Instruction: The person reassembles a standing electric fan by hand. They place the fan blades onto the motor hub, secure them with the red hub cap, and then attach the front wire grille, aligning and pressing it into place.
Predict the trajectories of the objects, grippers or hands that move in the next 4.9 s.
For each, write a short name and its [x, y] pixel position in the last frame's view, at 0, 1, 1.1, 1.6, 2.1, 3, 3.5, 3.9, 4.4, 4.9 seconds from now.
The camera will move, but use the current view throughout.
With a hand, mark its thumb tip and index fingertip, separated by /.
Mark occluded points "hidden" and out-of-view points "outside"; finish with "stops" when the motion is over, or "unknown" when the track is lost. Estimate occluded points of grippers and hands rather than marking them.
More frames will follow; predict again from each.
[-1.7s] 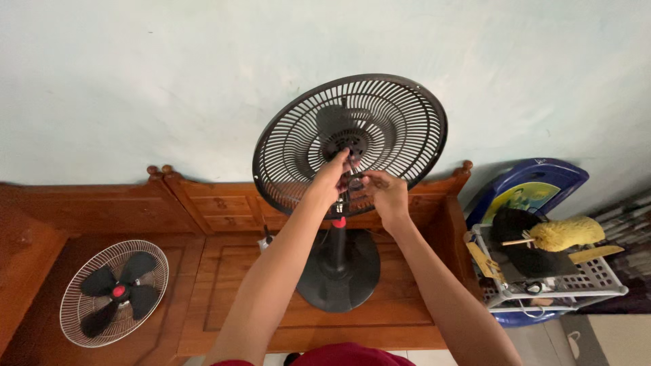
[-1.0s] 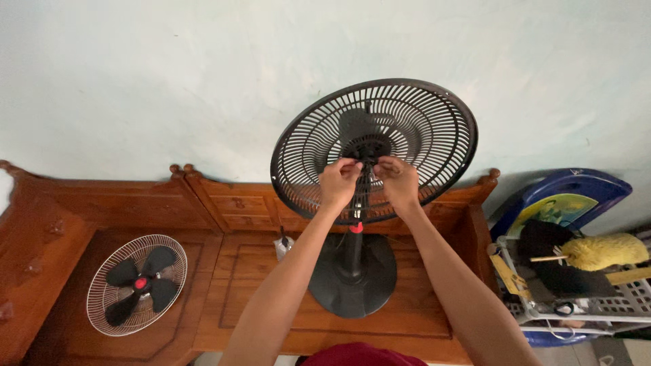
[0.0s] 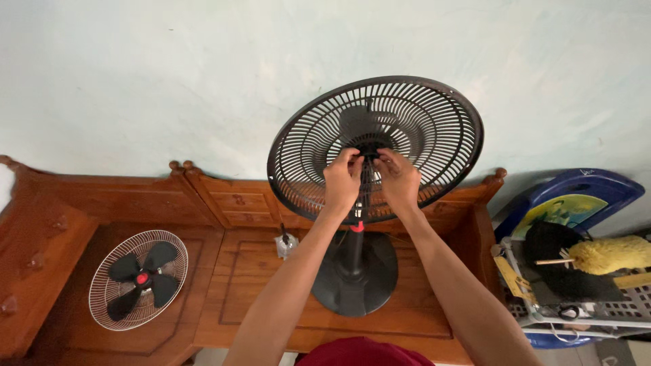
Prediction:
left hand: [362, 157]/[357, 152] [363, 157]/[361, 150] [363, 158]/[363, 150] [360, 157]/[358, 147] [359, 155]/[357, 148] [353, 161]/[352, 151] [351, 161]/[351, 148] [352, 160]/[352, 147] [350, 160]/[349, 147] [348, 157]/[347, 145]

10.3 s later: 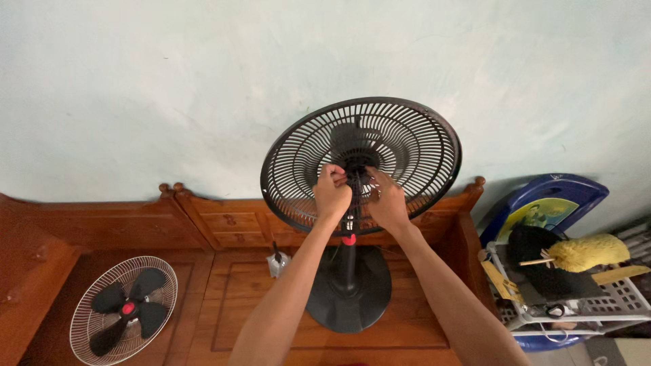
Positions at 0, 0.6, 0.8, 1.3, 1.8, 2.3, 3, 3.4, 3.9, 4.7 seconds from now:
black plastic lock nut: [356, 173] [360, 170] [360, 170] [364, 173] stops
black rear fan grille: [361, 165] [366, 165] [365, 164] [375, 168] [383, 170] stops
left hand: [342, 184]/[340, 173] [347, 184]/[344, 169] [347, 186]/[343, 173] [336, 175]/[341, 164] [306, 150]/[305, 134] [301, 151]/[302, 134] [310, 155]/[309, 139] [310, 155]/[310, 139] [307, 153]/[307, 139] [297, 166]/[304, 145]
right hand: [375, 192]/[369, 166] [378, 191]/[371, 160] [373, 192]/[372, 161] [359, 182]/[369, 163] [363, 176]/[381, 162] [362, 176]/[383, 161] [362, 176]/[380, 161] [367, 182]/[372, 163] [362, 178]/[377, 161] [361, 177]/[376, 162]

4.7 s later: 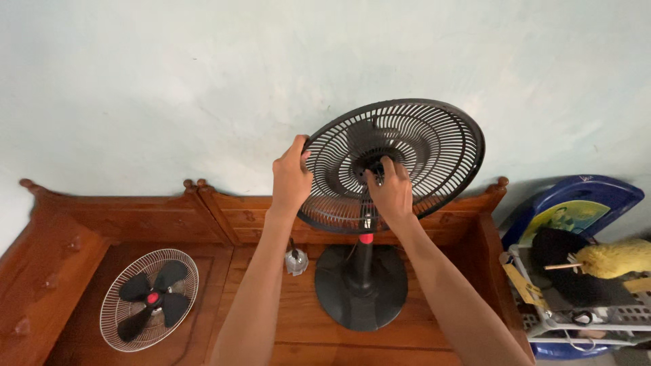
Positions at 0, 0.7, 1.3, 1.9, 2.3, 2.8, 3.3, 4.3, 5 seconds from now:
black rear fan grille: [387, 165] [383, 161] [384, 163] [386, 161] [385, 164] [382, 164] [385, 161] [378, 154] [372, 155]
left hand: [303, 163]/[309, 142] [305, 159]/[310, 143] [302, 160]/[310, 143] [307, 161]/[313, 145] [306, 163]/[312, 144] [308, 157]/[311, 146] [310, 149]/[301, 137] [363, 174]/[362, 159] [361, 179]/[355, 160]
right hand: [369, 172]/[384, 156] [369, 164]/[385, 156] [371, 164]/[388, 157] [371, 165]/[387, 153] [372, 171]/[392, 156] [370, 173]/[382, 153] [372, 172]/[386, 156] [395, 174]/[384, 151] [388, 178]/[378, 152]

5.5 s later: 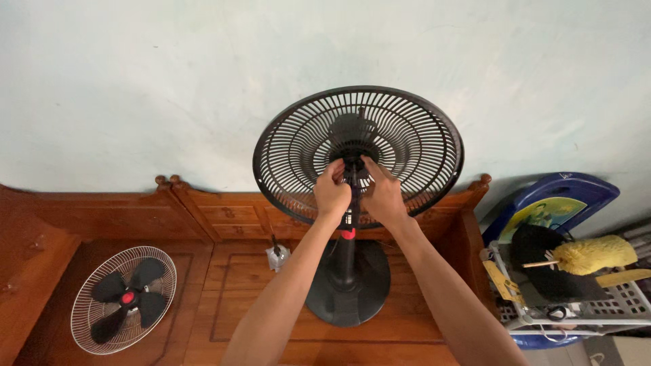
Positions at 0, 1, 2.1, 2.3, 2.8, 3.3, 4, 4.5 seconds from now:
black plastic lock nut: [353, 163] [356, 162] [359, 165] [364, 165] [371, 162] stops
black rear fan grille: [357, 157] [360, 157] [366, 155] [369, 156] [384, 158] [380, 158] [382, 163] [384, 163]
left hand: [343, 183]/[342, 160] [344, 182]/[344, 157] [343, 182]/[348, 152] [329, 165]/[331, 145] [302, 137]/[298, 121] [295, 149]/[303, 133] [297, 148]/[302, 139] [299, 149]/[301, 139]
right hand: [371, 192]/[366, 156] [369, 194]/[369, 158] [370, 180]/[369, 152] [358, 182]/[374, 150] [360, 169]/[385, 154] [360, 168]/[383, 153] [365, 170]/[382, 152] [365, 167]/[382, 158]

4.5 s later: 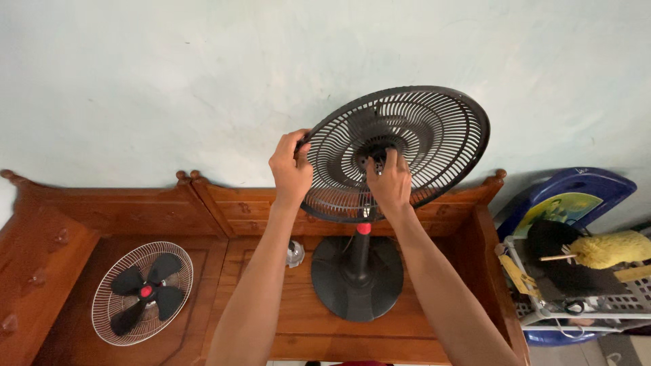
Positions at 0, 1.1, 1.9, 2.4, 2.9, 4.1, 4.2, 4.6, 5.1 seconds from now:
left hand: [306, 142]/[307, 132] [301, 142]/[300, 131] [302, 145]/[300, 132] [300, 139]/[295, 125] [299, 137]/[286, 116] [132, 343]/[133, 341] [121, 345]/[124, 343] [112, 334]/[115, 333] [108, 343]/[113, 342]
right hand: [371, 159]/[388, 150] [370, 164]/[387, 152] [370, 166]/[382, 153] [374, 176]/[392, 153] [439, 148]/[452, 124] [207, 269]/[210, 265] [197, 273]/[200, 271] [156, 298]/[159, 287] [133, 306]/[130, 280]

